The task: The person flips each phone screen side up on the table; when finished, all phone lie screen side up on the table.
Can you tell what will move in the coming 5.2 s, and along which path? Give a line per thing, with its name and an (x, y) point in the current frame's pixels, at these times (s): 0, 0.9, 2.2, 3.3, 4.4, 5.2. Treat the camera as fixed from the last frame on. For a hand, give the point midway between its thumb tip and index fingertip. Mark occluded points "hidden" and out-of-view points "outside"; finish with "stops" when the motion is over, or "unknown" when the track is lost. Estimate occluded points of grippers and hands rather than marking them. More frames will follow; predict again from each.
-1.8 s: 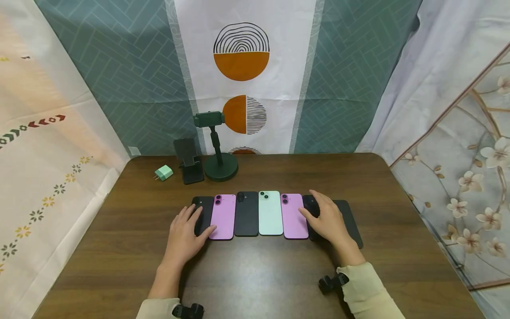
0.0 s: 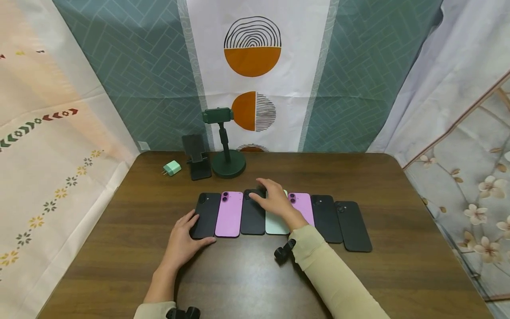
left hand: (204, 227) (202, 226) (203, 226) (208, 220) (201, 217) (193, 220)
right hand: (251, 188) (218, 193) (213, 197) (212, 195) (209, 196) (208, 195)

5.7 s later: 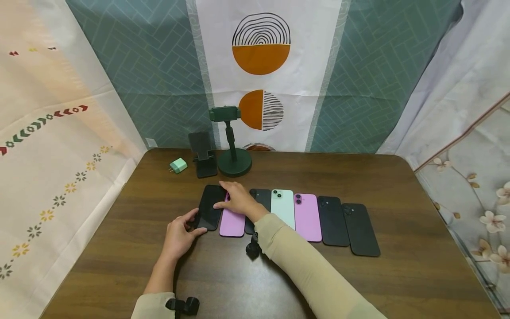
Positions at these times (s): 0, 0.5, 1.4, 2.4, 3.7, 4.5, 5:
pink phone: (233, 215) (233, 215) (233, 215) (236, 213) (236, 208) (237, 204) (232, 205)
left hand: (199, 219) (206, 214) (232, 223) (239, 226) (236, 219) (232, 216) (225, 211)
right hand: (214, 194) (219, 192) (246, 192) (242, 198) (241, 194) (237, 193) (236, 193)

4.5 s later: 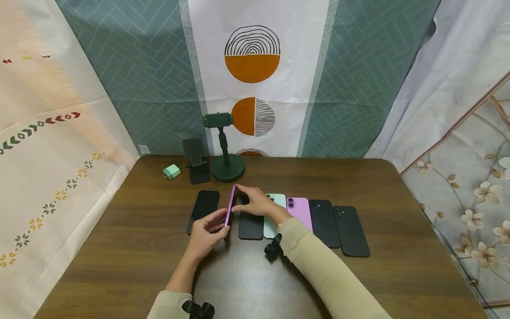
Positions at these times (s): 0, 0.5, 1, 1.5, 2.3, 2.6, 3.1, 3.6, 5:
left hand: (226, 220) (219, 215) (213, 212) (217, 217) (218, 224) (219, 225) (224, 223) (237, 223) (256, 228)
right hand: (231, 197) (229, 197) (231, 196) (231, 196) (232, 199) (232, 199) (234, 197) (250, 195) (256, 198)

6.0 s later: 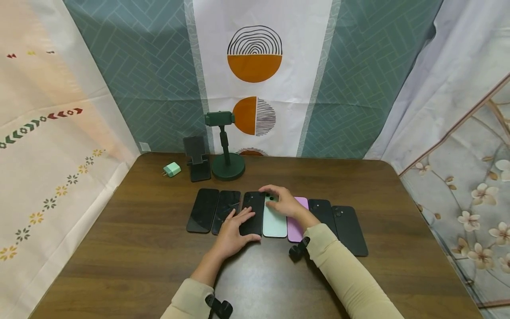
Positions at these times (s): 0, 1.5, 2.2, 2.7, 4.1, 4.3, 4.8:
left hand: (255, 225) (247, 215) (242, 217) (242, 221) (256, 221) (260, 221) (269, 221)
right hand: (259, 197) (251, 193) (254, 195) (253, 197) (264, 192) (271, 192) (283, 196)

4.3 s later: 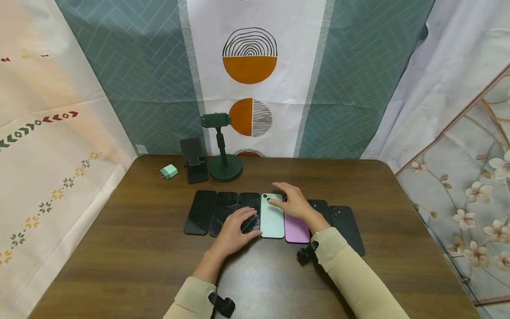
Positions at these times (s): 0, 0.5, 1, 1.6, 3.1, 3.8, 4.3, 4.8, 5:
left hand: (257, 222) (266, 222) (278, 225) (281, 227) (276, 218) (274, 216) (267, 216) stops
right hand: (268, 193) (280, 196) (280, 199) (279, 200) (275, 196) stops

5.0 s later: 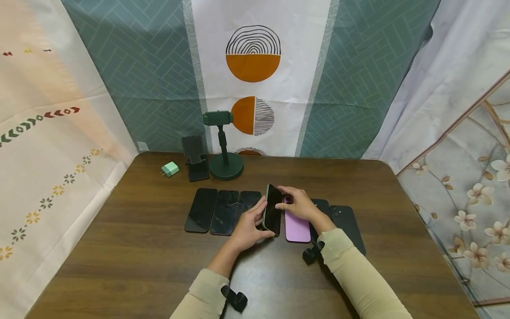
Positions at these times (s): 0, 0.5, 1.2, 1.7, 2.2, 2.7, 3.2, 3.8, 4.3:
left hand: (269, 217) (268, 220) (267, 223) (273, 222) (288, 223) (297, 226) (302, 229) stops
right hand: (274, 196) (275, 198) (275, 199) (280, 196) (294, 195) (301, 198) (300, 202) (302, 201) (305, 201)

